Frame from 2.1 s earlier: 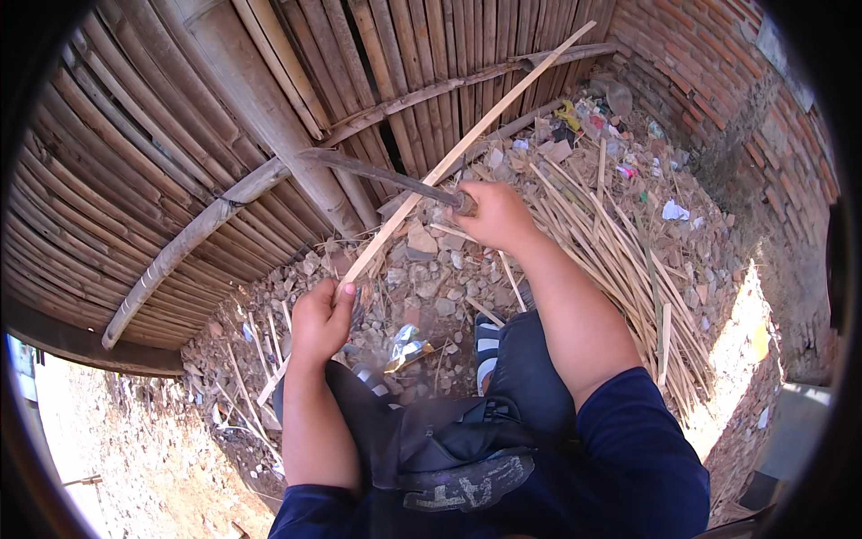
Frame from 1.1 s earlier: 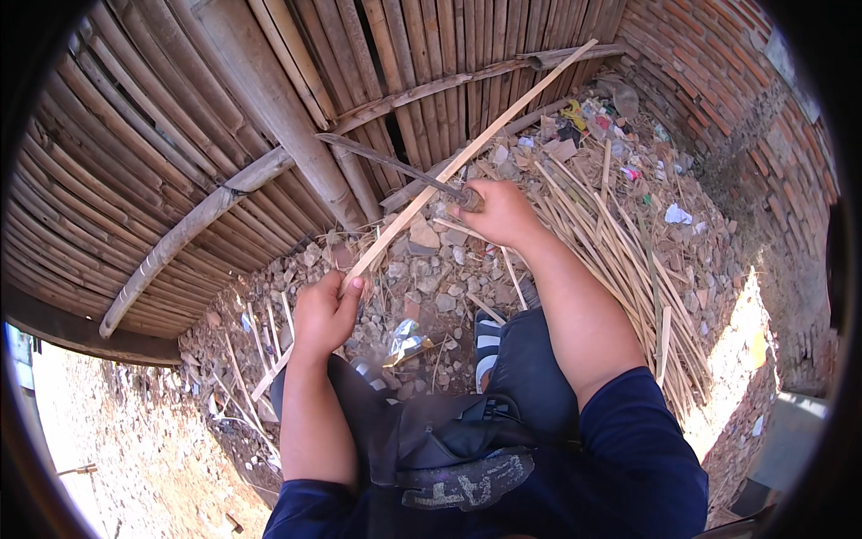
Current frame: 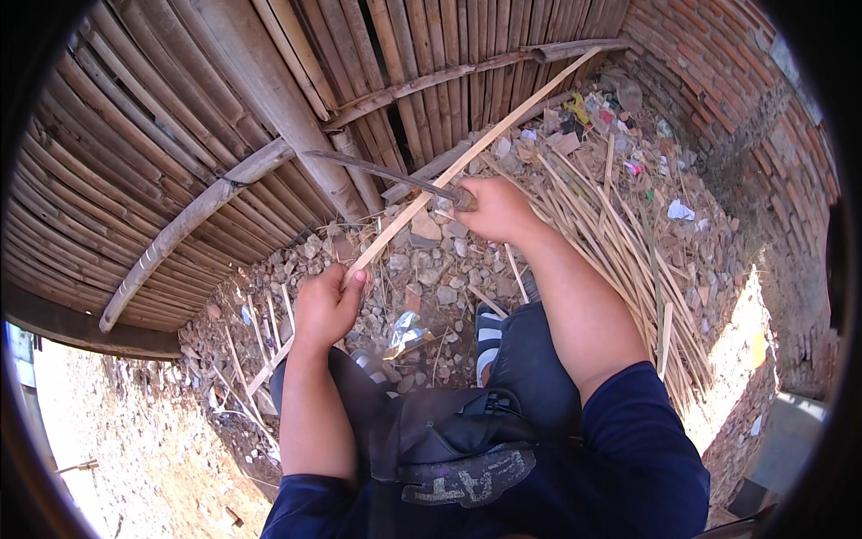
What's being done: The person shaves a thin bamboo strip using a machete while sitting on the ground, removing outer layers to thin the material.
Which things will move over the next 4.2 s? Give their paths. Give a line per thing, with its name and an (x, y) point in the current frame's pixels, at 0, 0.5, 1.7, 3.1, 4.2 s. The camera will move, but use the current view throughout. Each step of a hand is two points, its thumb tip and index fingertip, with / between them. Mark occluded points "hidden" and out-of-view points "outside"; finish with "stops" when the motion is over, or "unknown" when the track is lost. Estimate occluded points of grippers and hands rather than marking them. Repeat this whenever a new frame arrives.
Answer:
machete: (392, 174) (404, 164) (376, 180) (375, 187) (409, 148)
left hand: (361, 273)/(344, 292) (364, 272)/(346, 291) (373, 287)/(346, 293) stops

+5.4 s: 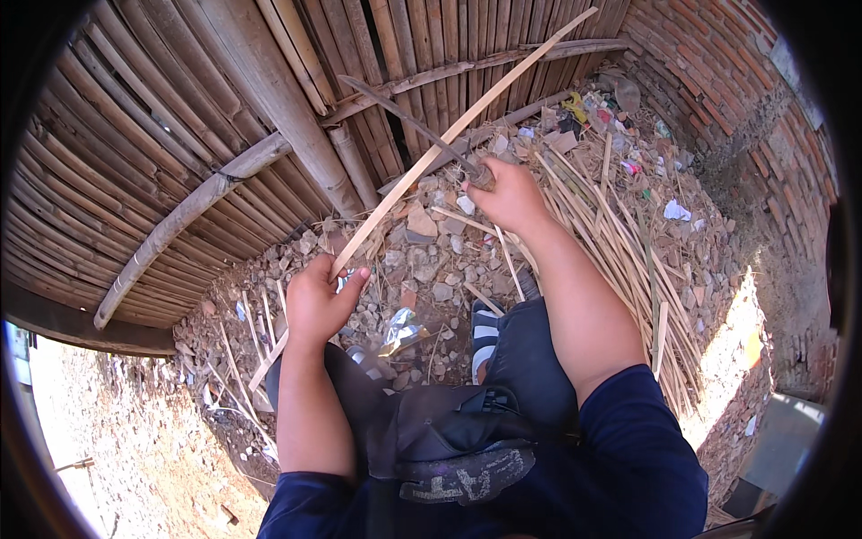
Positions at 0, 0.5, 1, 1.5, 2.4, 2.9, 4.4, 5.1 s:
machete: (418, 125) (410, 128) (408, 128) (414, 126) (356, 205) (346, 217) (423, 117) (373, 162)
right hand: (468, 189)/(475, 167) (462, 188)/(472, 176) (461, 188)/(468, 172) (464, 187)/(468, 170) (441, 220)/(443, 203) (432, 224)/(437, 208) (464, 180)/(471, 166) (442, 204)/(448, 189)

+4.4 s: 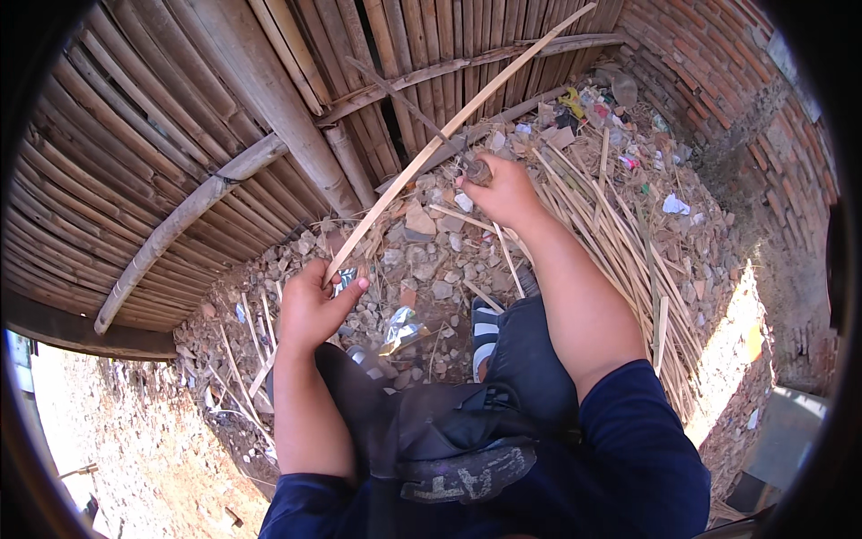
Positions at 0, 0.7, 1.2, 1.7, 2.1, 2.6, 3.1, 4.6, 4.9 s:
thin bamboo strip: (405, 177) (405, 176) (410, 181) (408, 182) (411, 184) (416, 183) (419, 187) stops
machete: (419, 115) (370, 161) (400, 138) (380, 162) (354, 199) (415, 120) (359, 205) (369, 181) (365, 186)
right hand: (462, 177)/(468, 163) (440, 202)/(446, 187) (453, 190)/(464, 177) (447, 206)/(452, 188) (436, 225)/(440, 205) (463, 178)/(473, 165) (443, 221)/(445, 204) (450, 211)/(453, 190) (450, 206)/(454, 187)

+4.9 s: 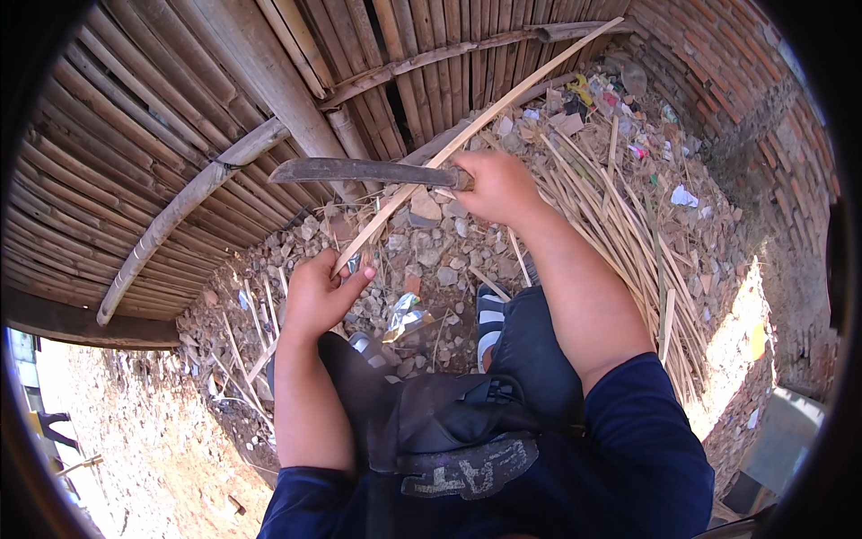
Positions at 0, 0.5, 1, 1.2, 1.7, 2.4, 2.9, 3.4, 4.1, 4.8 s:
thin bamboo strip: (423, 174) (432, 180) (423, 174) (421, 176) (420, 178) (424, 191) (420, 173) (390, 152) (414, 162) (403, 144)
machete: (369, 170) (382, 180) (407, 126) (378, 168) (398, 143) (392, 160) (426, 106) (460, 68) (382, 146) (457, 65)
left hand: (369, 274)/(340, 281) (375, 273)/(344, 282) (375, 269)/(345, 276) (373, 269)/(345, 276) (375, 268)/(344, 275) (380, 269)/(351, 270) (369, 262)/(345, 270) (352, 254)/(329, 268) (358, 262)/(336, 273) (349, 258)/(328, 273)
right hand: (456, 191)/(461, 172) (463, 190)/(469, 172) (470, 176)/(478, 163) (457, 191)/(464, 175) (461, 186)/(469, 170) (459, 195)/(466, 178) (477, 172)/(486, 156) (483, 154)/(490, 142) (464, 178)/(469, 157) (485, 146)/(496, 143)

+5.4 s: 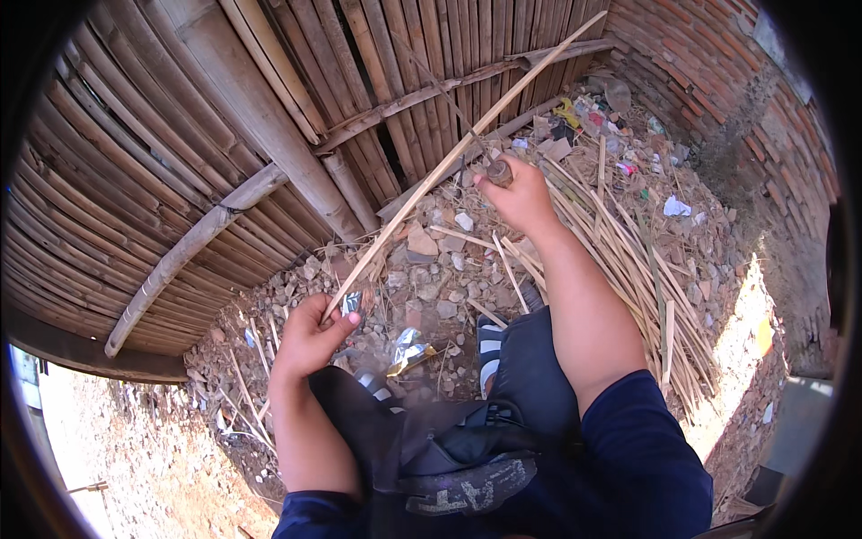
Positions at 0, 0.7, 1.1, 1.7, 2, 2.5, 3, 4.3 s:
thin bamboo strip: (416, 197) (415, 209) (402, 202) (413, 210) (411, 212) (407, 216) (394, 201) (420, 201)
machete: (451, 102) (363, 209) (416, 142) (427, 133) (377, 198) (352, 247) (401, 153) (414, 140)
left hand: (357, 316)/(336, 323) (362, 319)/(341, 324) (361, 318)/(340, 322) (363, 317)/(343, 322) (363, 318)/(341, 325) (363, 315)/(342, 322) (356, 304)/(338, 313) (351, 294)/(341, 301)
right hand: (472, 183)/(478, 172) (450, 226)/(453, 208) (461, 204)/(465, 187) (467, 201)/(475, 184) (444, 236)/(448, 212) (437, 249)/(439, 230) (455, 207)/(464, 185) (459, 203)/(466, 185)

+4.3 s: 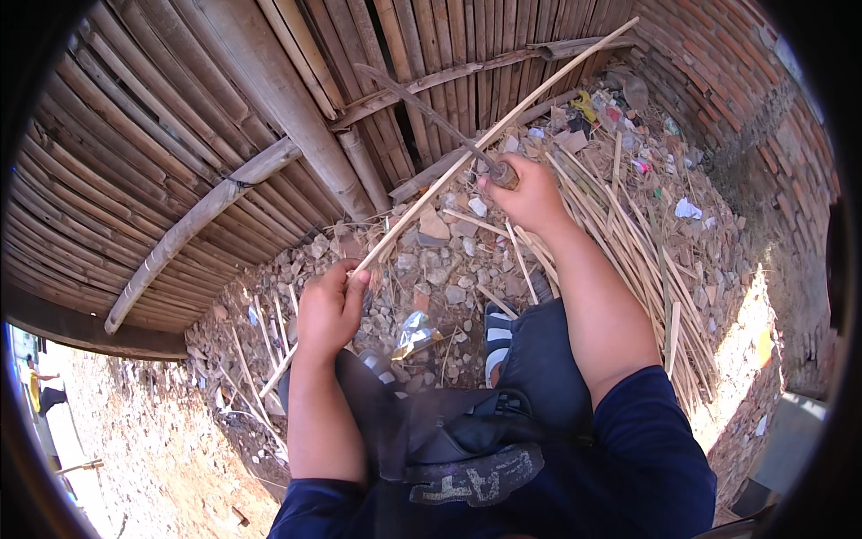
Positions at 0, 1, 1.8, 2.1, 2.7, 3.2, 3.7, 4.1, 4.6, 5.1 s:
thin bamboo strip: (442, 181) (428, 151) (437, 161) (430, 169) (435, 179) (427, 183) (425, 190) (416, 194) (386, 203) (374, 240)
machete: (438, 119) (458, 90) (368, 206) (372, 200) (367, 206) (382, 180) (360, 212) (359, 201) (368, 188) (334, 274)
left hand: (365, 272)/(354, 279) (342, 266)/(336, 283) (357, 266)/(346, 278) (358, 266)/(347, 278) (365, 269)/(352, 283) (365, 268)/(352, 283) (358, 275)/(345, 286) (341, 292)/(328, 299) (320, 320)/(307, 326) (302, 369)/(294, 374)
right hand: (481, 186)/(488, 168) (461, 192)/(473, 182) (450, 231)/(453, 212) (448, 228)/(457, 211) (449, 232)/(449, 214) (445, 217)/(452, 205) (448, 233)/(446, 214) (448, 232)/(443, 211) (448, 226)/(443, 206) (433, 254)/(426, 239)

